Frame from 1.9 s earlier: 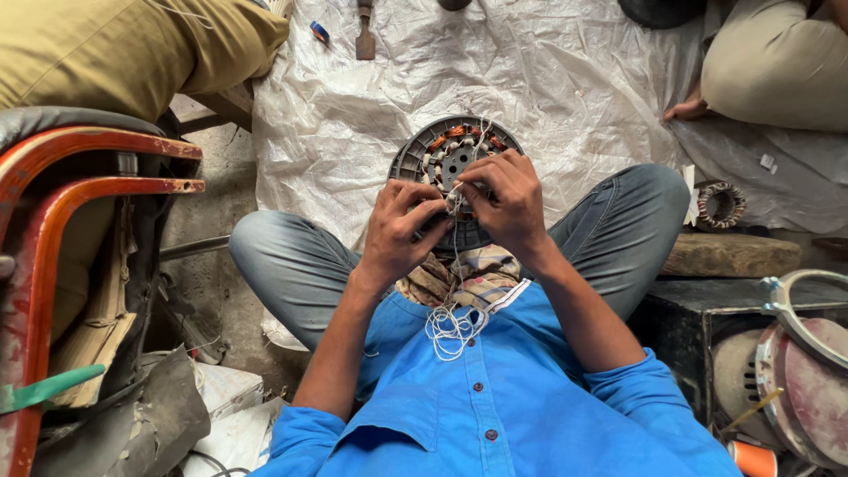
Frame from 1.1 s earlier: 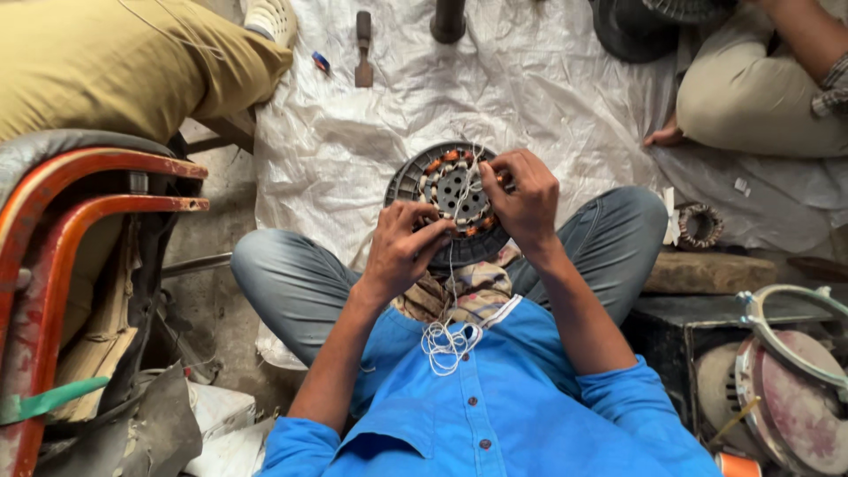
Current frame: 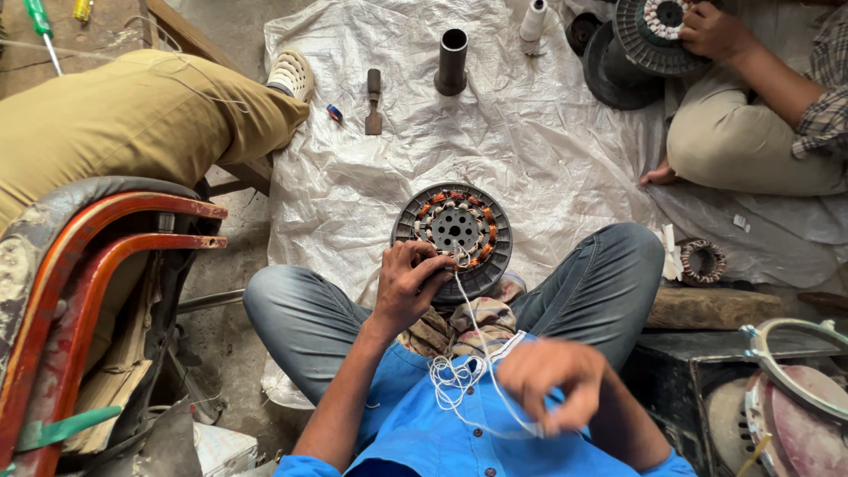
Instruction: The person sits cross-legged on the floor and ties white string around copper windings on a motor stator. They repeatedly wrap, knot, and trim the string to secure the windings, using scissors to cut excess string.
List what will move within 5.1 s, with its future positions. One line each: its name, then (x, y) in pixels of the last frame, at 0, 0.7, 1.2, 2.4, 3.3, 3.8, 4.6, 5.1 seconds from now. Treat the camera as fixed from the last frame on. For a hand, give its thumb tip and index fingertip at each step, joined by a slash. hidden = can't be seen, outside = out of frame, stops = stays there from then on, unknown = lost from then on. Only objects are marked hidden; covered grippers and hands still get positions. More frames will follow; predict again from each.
white string: (466, 358) (456, 353) (454, 365) (453, 361) (463, 362) (458, 371) (457, 354) (410, 292)
left hand: (448, 278)/(451, 262) (447, 277)/(450, 264) (446, 276)/(450, 261) (441, 276)/(449, 265) (466, 333)/(469, 322) (471, 363)/(469, 330) (473, 331)/(463, 322) (345, 304)/(325, 285)
right hand: (541, 415)/(548, 410) (496, 426)/(496, 415) (455, 292)/(467, 283) (475, 330)/(467, 337) (560, 297)/(548, 306) (472, 350)/(470, 344) (469, 317)/(471, 305) (504, 301)/(503, 293)

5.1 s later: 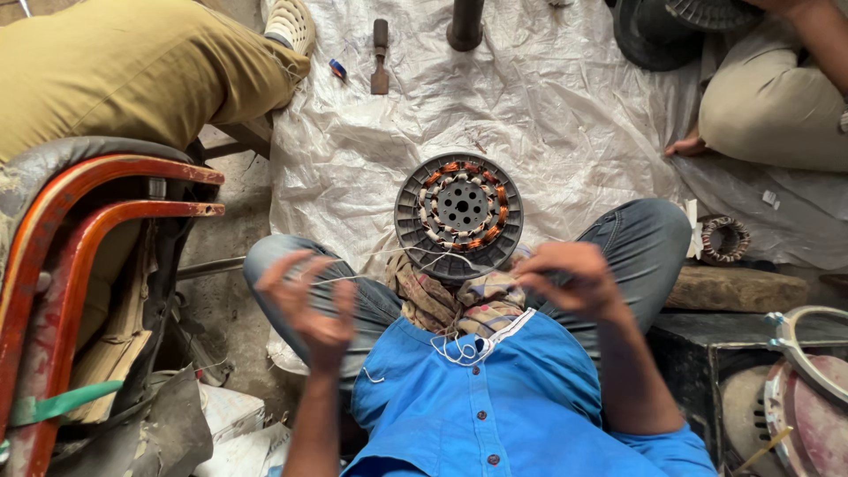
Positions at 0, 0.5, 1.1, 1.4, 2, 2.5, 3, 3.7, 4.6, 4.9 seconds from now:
white string: (417, 269) (408, 269) (433, 274) (412, 257) (438, 288) (422, 261) (452, 286) (458, 286) (453, 259) (449, 250)
left hand: (348, 281)/(326, 260) (254, 254)/(265, 243) (389, 276)/(402, 278) (342, 258)/(303, 235) (375, 307)/(390, 297) (368, 297)/(345, 282) (444, 298)/(438, 289) (446, 278)/(429, 250) (446, 255)/(440, 255) (441, 257)/(437, 253)
right hand: (518, 281)/(518, 272) (518, 286)/(512, 272) (490, 293)/(487, 282) (520, 269)/(518, 260) (530, 266)/(526, 256) (514, 282)/(515, 272) (491, 284)/(491, 267) (492, 269)/(497, 261) (493, 248)/(501, 245) (482, 236)/(489, 234)

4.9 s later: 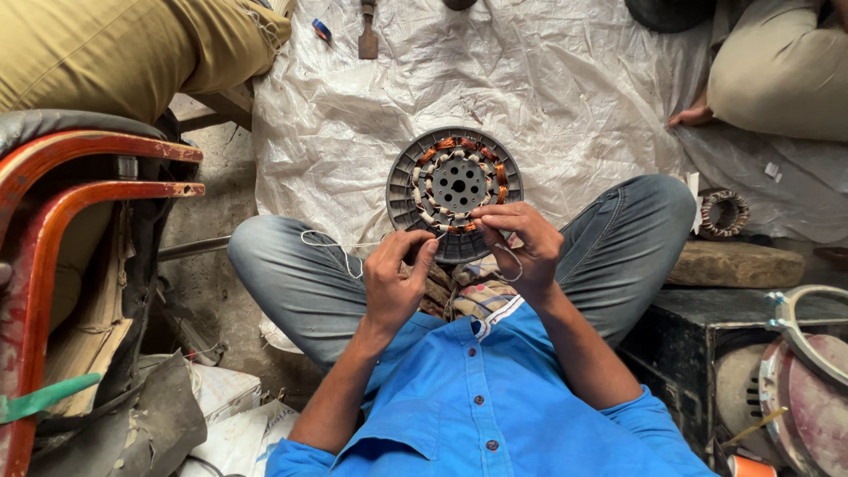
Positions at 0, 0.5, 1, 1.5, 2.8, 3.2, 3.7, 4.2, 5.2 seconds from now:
white string: (444, 236) (452, 230) (448, 246) (451, 249) (447, 245) (445, 263) (439, 266) (410, 247) (466, 238)
left hand: (435, 243)/(430, 239) (449, 249)/(442, 234) (447, 257)/(446, 247) (453, 311)/(451, 302) (444, 279)/(445, 272) (454, 293)/(455, 276) (454, 305)/(466, 287) (419, 288)/(438, 260) (427, 257)/(441, 261)
right hand: (478, 221)/(486, 220) (472, 212)/(476, 204) (454, 263)/(467, 241) (465, 321)/(460, 277) (447, 295)/(450, 255) (433, 350)/(430, 317) (453, 309)/(452, 262) (441, 280)/(438, 269) (469, 248)/(482, 236)

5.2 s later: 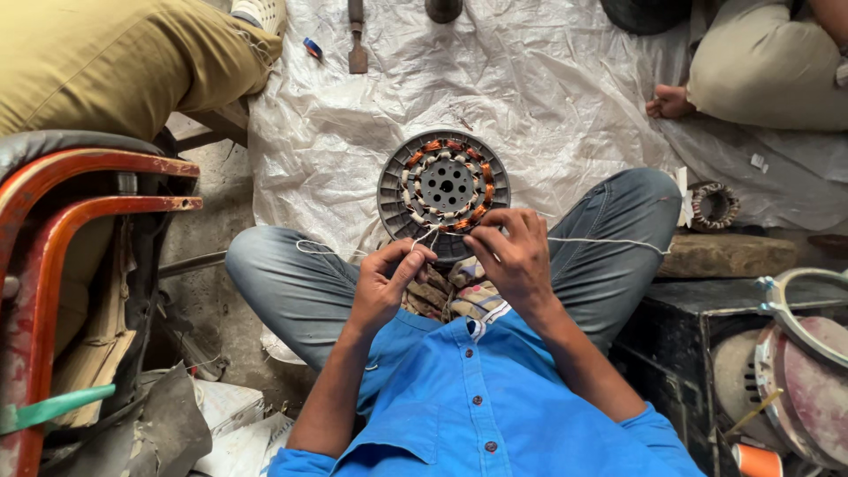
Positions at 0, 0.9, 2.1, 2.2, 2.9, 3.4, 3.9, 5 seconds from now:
white string: (457, 235) (446, 261) (439, 263) (458, 287) (475, 236) (461, 301) (507, 266) (488, 239)
left hand: (420, 254)/(434, 258) (424, 260)/(433, 259) (401, 269)/(426, 252) (403, 272)/(425, 255) (406, 277)/(431, 259) (410, 277)/(430, 258) (407, 258)/(432, 253) (432, 230)/(431, 218)
right hand: (461, 245)/(473, 233) (449, 302)/(452, 293) (459, 343)/(459, 342) (535, 442)/(536, 437) (458, 240)/(451, 227) (538, 429)/(528, 432) (443, 266)/(441, 243) (442, 208)/(446, 201)

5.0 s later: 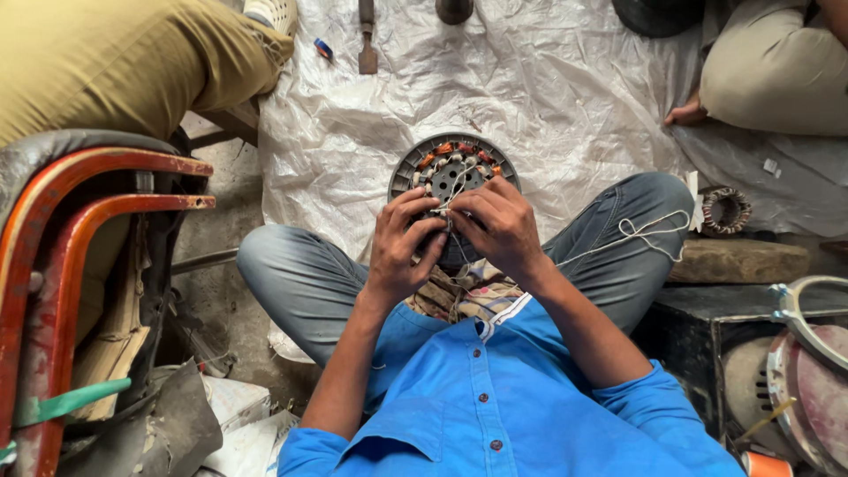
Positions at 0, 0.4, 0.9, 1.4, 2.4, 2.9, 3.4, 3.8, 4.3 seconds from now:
white string: (497, 245) (496, 257) (498, 281) (479, 322) (472, 303) (477, 297) (475, 304) (525, 267) (498, 274)
left hand: (441, 235)/(440, 224) (445, 238)/(447, 219) (444, 243)/(445, 226) (446, 242)/(445, 226) (444, 236)/(445, 224) (445, 241)/(449, 230) (453, 295)/(462, 281) (469, 292)/(470, 271) (439, 309)/(446, 304)
right hand: (451, 213)/(455, 206) (455, 213)/(461, 204) (446, 291)/(446, 286) (448, 260)/(456, 245) (453, 307)/(455, 306) (453, 316)/(454, 316) (475, 322)/(471, 321) (571, 263)/(566, 263) (543, 254)/(540, 245)

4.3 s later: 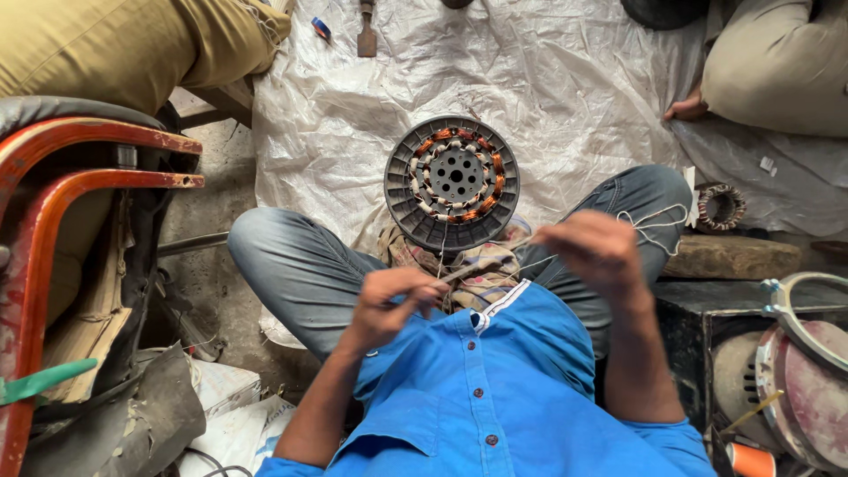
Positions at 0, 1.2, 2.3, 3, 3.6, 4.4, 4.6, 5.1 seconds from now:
white string: (497, 260) (452, 231) (446, 229) (426, 238) (401, 235) (401, 247) (426, 231) (430, 231)
left hand: (436, 294)/(443, 289) (424, 269)/(401, 226) (305, 235)/(312, 239) (382, 244)/(388, 241) (460, 278)/(455, 246) (464, 291)/(459, 268) (422, 245)/(417, 228) (447, 247)/(441, 243)
right hand: (543, 240)/(541, 231) (482, 263)/(484, 253) (508, 236)/(508, 224) (488, 242)/(489, 230) (464, 272)/(462, 257) (477, 234)/(480, 226) (471, 245)/(483, 240) (477, 259)/(481, 247)

